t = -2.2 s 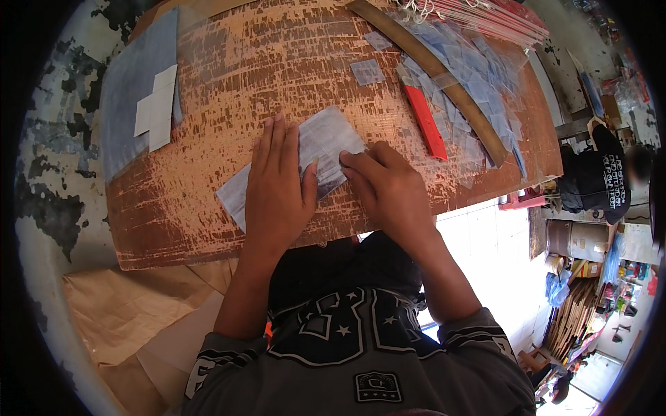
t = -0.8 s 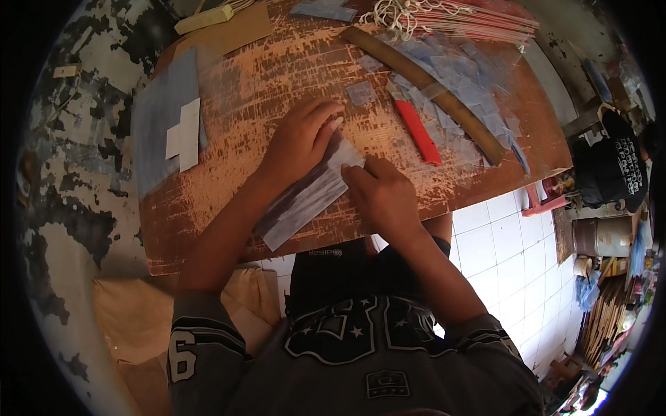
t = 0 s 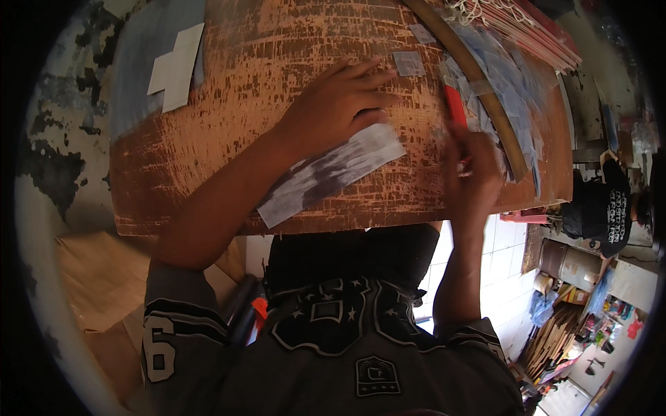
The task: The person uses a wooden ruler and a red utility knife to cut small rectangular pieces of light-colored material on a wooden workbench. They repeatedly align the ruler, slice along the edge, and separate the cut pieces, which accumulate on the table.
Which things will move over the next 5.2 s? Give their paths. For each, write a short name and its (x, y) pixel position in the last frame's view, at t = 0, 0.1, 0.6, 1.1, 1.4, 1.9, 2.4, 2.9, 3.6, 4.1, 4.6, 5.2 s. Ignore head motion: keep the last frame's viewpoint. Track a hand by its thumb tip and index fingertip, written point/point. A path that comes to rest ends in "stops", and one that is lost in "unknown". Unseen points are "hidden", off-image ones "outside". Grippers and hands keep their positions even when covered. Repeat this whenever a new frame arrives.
red utility knife: (456, 110) (456, 113) (500, 116) (387, 157) (383, 160) (383, 163) (382, 166) (380, 168) (385, 181) (394, 202) (416, 210) (489, 211)
left hand: (386, 120)/(395, 99) (385, 118)/(395, 99) (373, 86)/(393, 66) (373, 80)/(389, 62) (375, 88)/(390, 71) (376, 91)/(389, 77) (376, 92)/(391, 76) (383, 105)/(400, 84) (386, 114)/(404, 96) (385, 112)/(404, 95) (381, 96)/(398, 67) (369, 62)/(376, 42)
right hand: (443, 144)/(450, 128) (462, 129)/(474, 115) (484, 131)/(487, 119) (397, 181)/(387, 134) (395, 181)/(381, 133) (396, 184)/(379, 137) (400, 189)/(380, 143) (397, 199)/(377, 143) (407, 214)/(383, 160) (416, 234)/(395, 184) (427, 229)/(427, 185) (476, 215)/(486, 203)

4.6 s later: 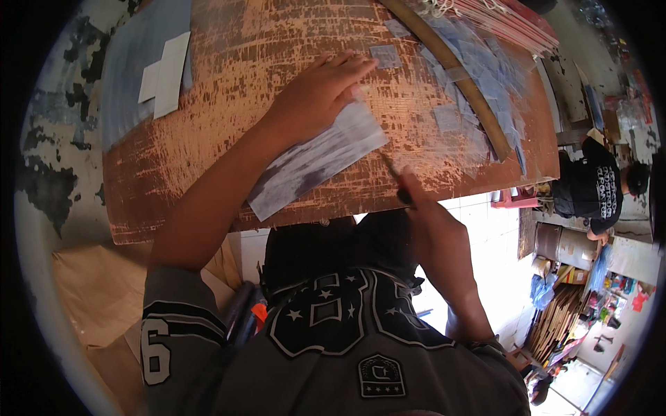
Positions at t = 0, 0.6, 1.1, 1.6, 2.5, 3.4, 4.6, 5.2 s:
red utility knife: (404, 193) (475, 187) (474, 170) (498, 134) (479, 125) (447, 185) (403, 218) (400, 219)
long brown wooden ruler: (454, 69) (454, 69) (454, 69) (447, 61) (440, 65) (424, 87) (333, 155) (332, 156)
left hand: (361, 90)/(376, 62) (347, 58)/(353, 39) (343, 68)/(350, 47) (339, 68)/(344, 47) (325, 58)/(332, 46) (302, 60)/(303, 71) (323, 57)/(323, 71) (319, 52)/(322, 71)
right hand: (417, 213)/(412, 168) (463, 194)/(472, 182) (464, 173)/(474, 173) (486, 136)/(503, 141) (464, 141)/(483, 132) (416, 192)/(435, 180) (376, 220)/(395, 216) (375, 220)/(393, 216)

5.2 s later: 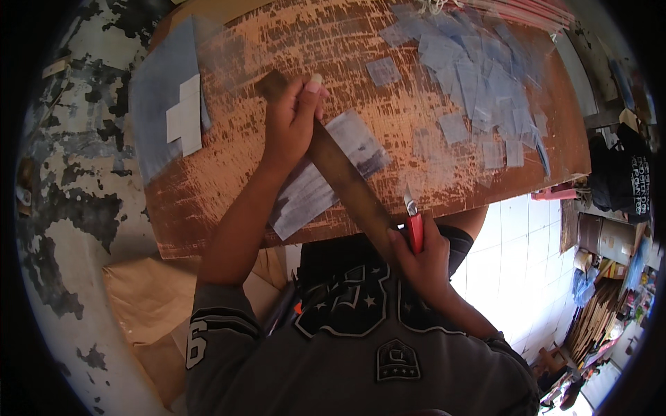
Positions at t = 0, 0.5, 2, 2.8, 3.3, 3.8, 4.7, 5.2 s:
red utility knife: (415, 230) (417, 228) (416, 226) (418, 227) (443, 225) (478, 214) (481, 204) (477, 206)
left hand: (315, 81)/(324, 95) (316, 81)/(324, 95) (318, 82)/(325, 95) (319, 84)/(325, 96) (283, 75)/(298, 85) (284, 142)/(280, 124) (259, 218)/(256, 211) (268, 217)/(262, 208)
right hand: (389, 232)/(409, 227) (391, 232)/(410, 228) (391, 232)/(407, 227) (392, 232)/(409, 224) (424, 223)/(440, 218) (458, 211)/(470, 202) (462, 199)/(465, 196) (458, 206)/(461, 199)

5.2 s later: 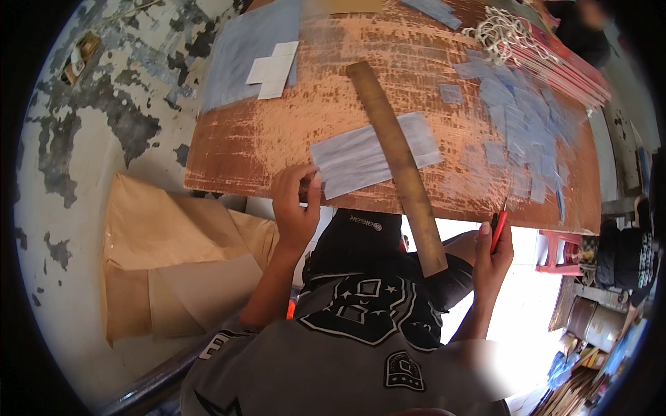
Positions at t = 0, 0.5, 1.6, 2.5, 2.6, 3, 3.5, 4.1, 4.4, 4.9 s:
red utility knife: (498, 229) (490, 235) (496, 212) (498, 220) (497, 219) (490, 212) (489, 214) (495, 215) (494, 212) (526, 160)
left hand: (315, 180)/(312, 170) (312, 178)/(308, 169) (388, 153)/(398, 131) (378, 160)/(354, 169) (377, 160)/(353, 169) (361, 156)/(335, 172) (360, 156)/(336, 170) (379, 154)/(377, 135) (383, 162)/(384, 139) (385, 166)/(386, 144)
right hand: (483, 223)/(485, 222) (480, 237)/(490, 225) (487, 224)/(504, 198) (485, 227)/(505, 204) (484, 227)/(504, 204) (480, 221)/(500, 193) (480, 224)/(499, 195) (483, 224)/(503, 197) (483, 221)/(504, 191) (507, 162)/(514, 144)

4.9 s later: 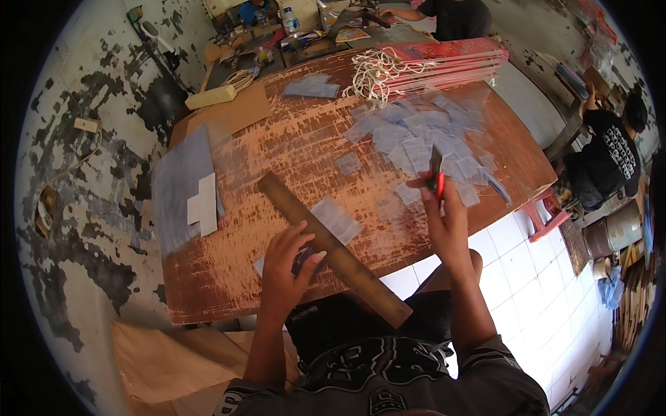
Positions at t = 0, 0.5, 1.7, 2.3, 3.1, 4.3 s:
red utility knife: (438, 182) (416, 171) (398, 178) (398, 178) (403, 180) (408, 180)
left hand: (318, 257)/(311, 237) (319, 265)/(313, 246) (425, 387)/(448, 369) (430, 376)/(443, 366) (418, 377)/(440, 361) outside
right hand: (421, 195)/(421, 175) (408, 186)/(407, 176) (400, 188)/(404, 171) (399, 188)/(404, 173) (404, 188)/(408, 174) (404, 188)/(409, 173)

